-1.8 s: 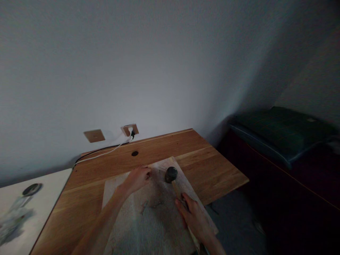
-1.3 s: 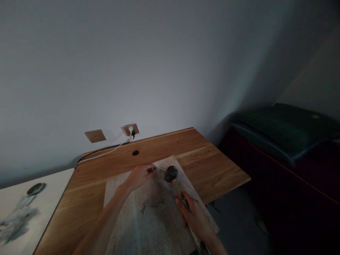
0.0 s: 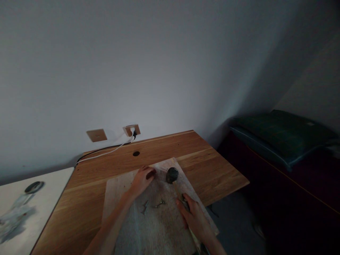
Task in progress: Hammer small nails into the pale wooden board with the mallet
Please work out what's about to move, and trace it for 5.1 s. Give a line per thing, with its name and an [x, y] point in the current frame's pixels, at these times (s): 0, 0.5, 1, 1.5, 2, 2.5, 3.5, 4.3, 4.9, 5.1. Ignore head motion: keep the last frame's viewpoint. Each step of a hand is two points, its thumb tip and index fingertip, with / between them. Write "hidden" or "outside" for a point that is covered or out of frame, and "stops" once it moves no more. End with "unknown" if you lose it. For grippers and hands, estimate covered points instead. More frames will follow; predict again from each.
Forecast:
black-headed mallet with wooden handle: [180, 196] [177, 193] [165, 188] [165, 189] [165, 189] [166, 189] [174, 199] stops
left hand: [151, 176]/[156, 173] [153, 176]/[155, 170] [153, 177]/[155, 168] [151, 177]/[155, 167] [151, 177]/[155, 167] [150, 177]/[155, 167] [152, 178]/[155, 169] [154, 165]/[154, 164] [172, 161]/[172, 158] [167, 160]/[164, 165]
right hand: [177, 200]/[177, 205] [174, 196]/[176, 204] [162, 190]/[163, 196] [163, 192]/[163, 196] [163, 192]/[163, 196] [163, 193]/[163, 197] [170, 204]/[170, 207] stops

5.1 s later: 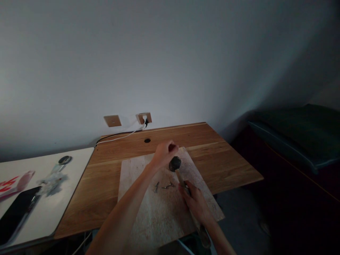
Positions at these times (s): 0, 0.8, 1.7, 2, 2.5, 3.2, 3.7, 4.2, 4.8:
small metal nail: [157, 187] [157, 187] [157, 187] [157, 187] [157, 187] [157, 187] [157, 187] [157, 187] [154, 152]
left hand: [178, 147]/[175, 151] [168, 150]/[165, 154] [155, 142]/[152, 147] [148, 143]/[146, 148] unknown

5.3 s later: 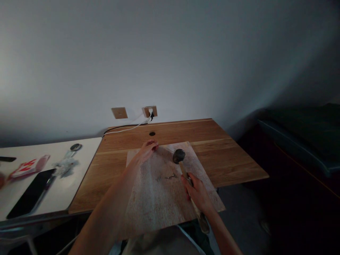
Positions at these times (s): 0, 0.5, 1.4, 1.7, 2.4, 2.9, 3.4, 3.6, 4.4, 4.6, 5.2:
small metal nail: [157, 144] [158, 179] [158, 179] [158, 179] [158, 179] [158, 179] [158, 179] [158, 179] [158, 179] [157, 178] [156, 175]
left hand: [158, 143]/[156, 144] [160, 150]/[161, 148] [161, 156]/[163, 153] [161, 156]/[163, 153] [162, 155]/[163, 153] [161, 155]/[163, 153] [163, 155]/[164, 150] [164, 156]/[163, 149] [155, 147]/[158, 146] [157, 147]/[159, 146] [153, 176]/[153, 177]

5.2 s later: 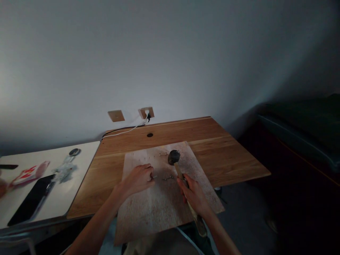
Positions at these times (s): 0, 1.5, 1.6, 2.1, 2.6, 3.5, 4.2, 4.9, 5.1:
black-headed mallet with wooden handle: [181, 178] [181, 178] [181, 178] [180, 177] [164, 166] [162, 168] [184, 175] stops
small metal nail: [153, 178] [152, 153] [152, 153] [155, 154] [153, 153] [153, 155] stops
small metal nail: [165, 180] [165, 180] [165, 180] [165, 180] hidden hidden [166, 179] [147, 155] [149, 155]
left hand: [150, 178]/[151, 179] [151, 156]/[153, 155] [151, 157]/[153, 156] [153, 157]/[154, 154] [152, 158]/[154, 151] [152, 159]/[155, 151] [166, 184]/[170, 179] [146, 158]/[149, 157] [148, 159]/[150, 158]
right hand: [178, 179]/[178, 185] [178, 180]/[179, 185] [178, 180]/[179, 185] [178, 179]/[178, 184] [162, 169]/[164, 174] [159, 171]/[161, 175] [181, 177]/[183, 183] stops

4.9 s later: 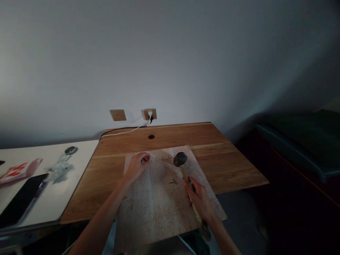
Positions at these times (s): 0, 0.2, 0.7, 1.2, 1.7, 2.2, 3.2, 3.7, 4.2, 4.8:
black-headed mallet with wooden handle: [187, 180] [187, 180] [182, 177] [162, 171] [162, 172] [180, 177] [188, 182] [170, 174] [157, 171] [157, 172]
small metal nail: [171, 183] [171, 183] [171, 183] [171, 183] [171, 183] [171, 183] [146, 158] stops
left hand: [148, 160]/[150, 159] [149, 161]/[152, 160] [149, 161]/[152, 159] [148, 163]/[151, 156] [147, 163]/[151, 155] [150, 162]/[152, 156] [145, 161]/[147, 160] [144, 162]/[148, 158] [143, 163]/[146, 155] [143, 163]/[145, 155]
right hand: [184, 182]/[186, 189] [184, 182]/[186, 189] [179, 179]/[180, 186] [159, 174]/[161, 179] [158, 176]/[160, 180] [177, 180]/[177, 185] [186, 184]/[187, 191] [167, 177]/[169, 183] [154, 175]/[154, 178] [155, 176]/[157, 181]

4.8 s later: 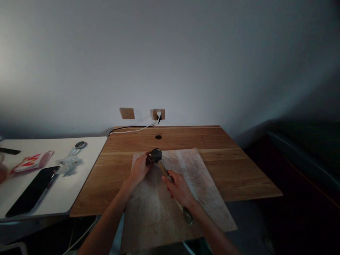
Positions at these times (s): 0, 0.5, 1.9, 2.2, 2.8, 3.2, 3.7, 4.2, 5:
black-headed mallet with wooden handle: [165, 174] [198, 186] [169, 178] [162, 173] [159, 173] [186, 186] [177, 187] stops
pale wooden board: [172, 191] [172, 191] [172, 191] [172, 191] [172, 191] [172, 191] [172, 191] [185, 189] [224, 174]
small metal nail: hidden [185, 184] [148, 160] stops
left hand: [149, 163]/[152, 155] [181, 187]/[185, 188] [146, 163]/[149, 163] [145, 164]/[148, 159] [145, 164]/[147, 155] [146, 164]/[147, 156] [136, 173]/[136, 166] [155, 187]/[156, 179] [190, 171]/[187, 163]
right hand: [163, 177]/[165, 182] [195, 187]/[197, 195] [166, 182]/[168, 187] [159, 176]/[159, 180] [155, 176]/[157, 180] [184, 184]/[177, 185] [192, 199]/[187, 196] [229, 200]/[230, 183] [284, 197]/[286, 191]

